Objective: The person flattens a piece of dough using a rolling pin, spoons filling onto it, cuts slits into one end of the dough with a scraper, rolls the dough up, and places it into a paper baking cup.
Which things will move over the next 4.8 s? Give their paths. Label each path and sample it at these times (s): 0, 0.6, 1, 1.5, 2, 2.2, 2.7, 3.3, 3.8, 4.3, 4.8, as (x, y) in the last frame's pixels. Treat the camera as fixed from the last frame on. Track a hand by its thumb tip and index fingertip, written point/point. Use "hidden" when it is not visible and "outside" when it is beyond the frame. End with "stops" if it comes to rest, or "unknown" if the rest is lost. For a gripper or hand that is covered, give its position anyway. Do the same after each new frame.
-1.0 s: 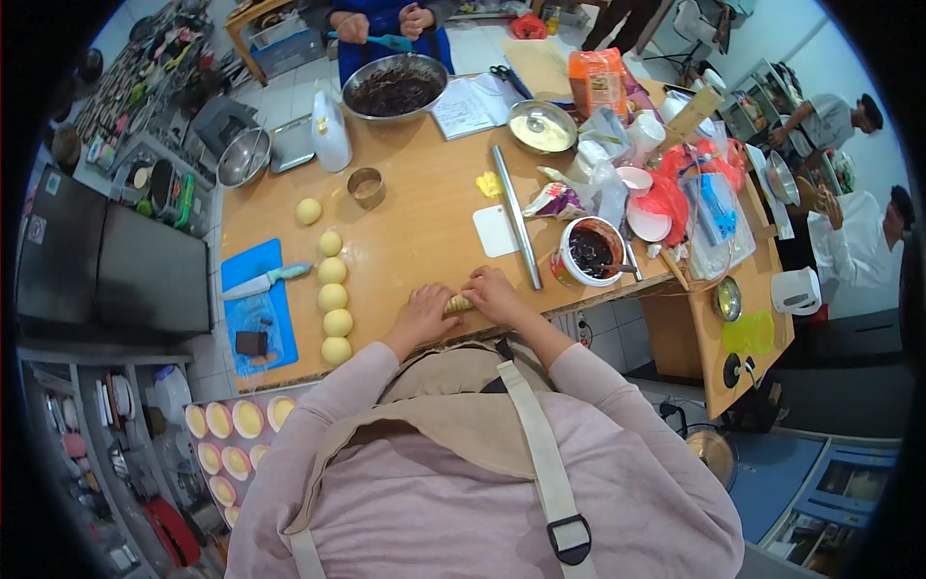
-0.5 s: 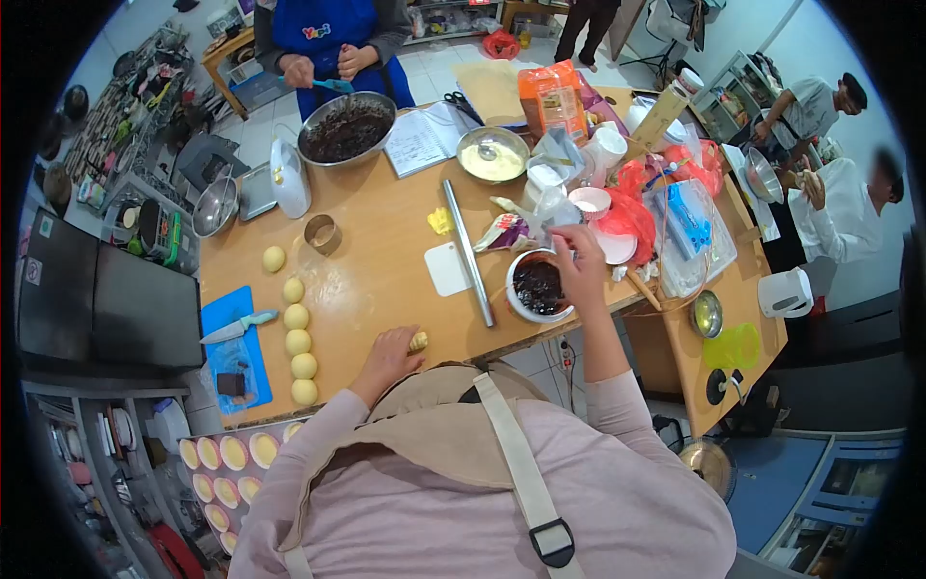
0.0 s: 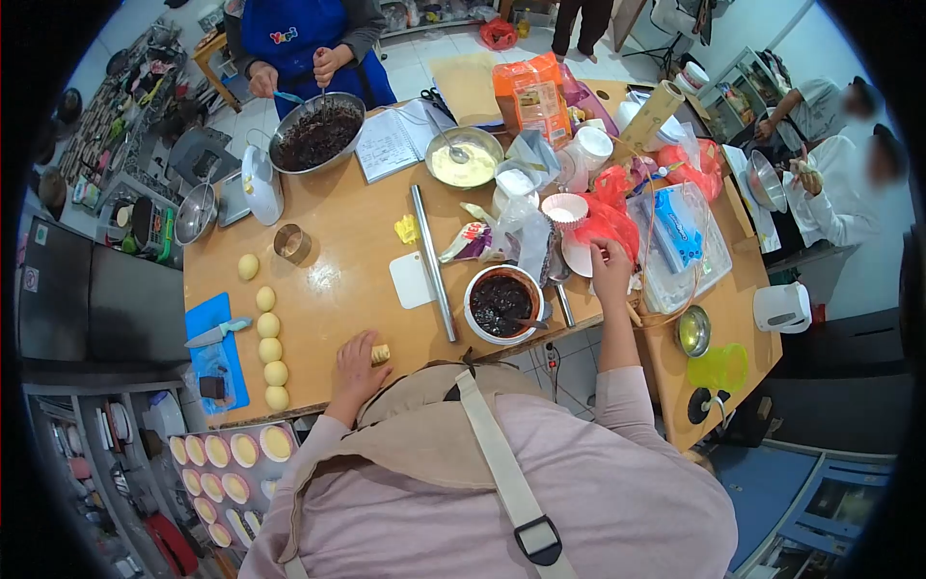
white oblong paper baking cup: (532, 243) (549, 244) (560, 246) (553, 247) (549, 247) (554, 245) (438, 249) (339, 315) stops
left hand: (388, 369)/(374, 333) (378, 358)/(356, 326) (373, 351)/(353, 321) unknown
right hand: (591, 245)/(592, 242) (558, 248)/(569, 230) (572, 249)/(580, 227) (562, 263)/(576, 237) (568, 251)/(573, 249) (576, 244)/(580, 244) (478, 236)/(483, 230) (383, 338)/(379, 324) (384, 368)/(372, 341) (390, 357)/(378, 342) (382, 361)/(367, 339)

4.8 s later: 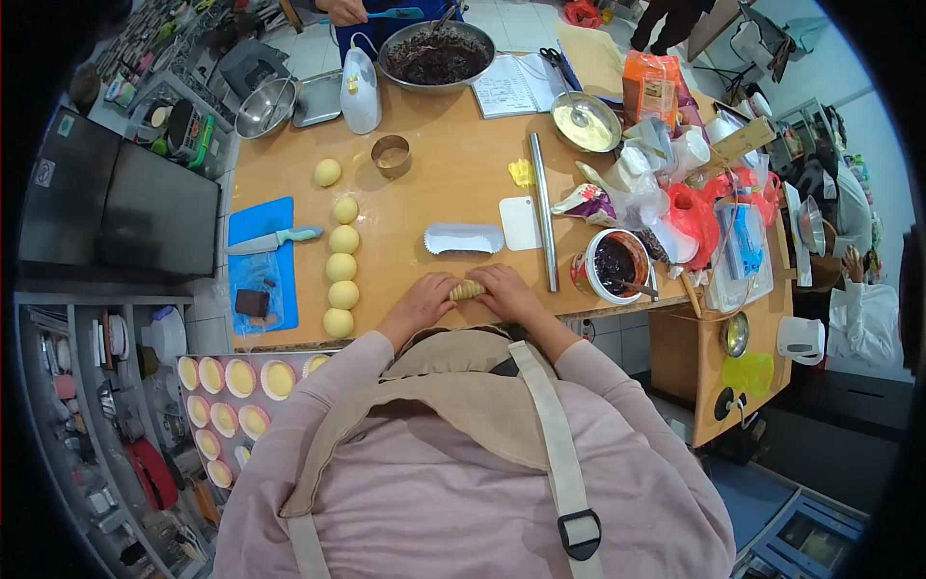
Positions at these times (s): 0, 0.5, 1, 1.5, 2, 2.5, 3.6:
rolled ridged dough log: (466, 291) (461, 283) (461, 281) (462, 281) (462, 283) (465, 235) (456, 239)
left hand: (454, 306)/(459, 280) (451, 299)/(448, 274) (450, 296)/(446, 272) (451, 297)/(451, 265) (451, 295)/(458, 264) (450, 245)/(459, 217) (442, 242)/(442, 234)
right hand: (479, 298)/(471, 272) (478, 293)/(471, 268) (478, 294)/(470, 264) (476, 293)/(467, 264) (474, 290)/(463, 265) (479, 245)/(470, 214) (474, 245)/(465, 232)

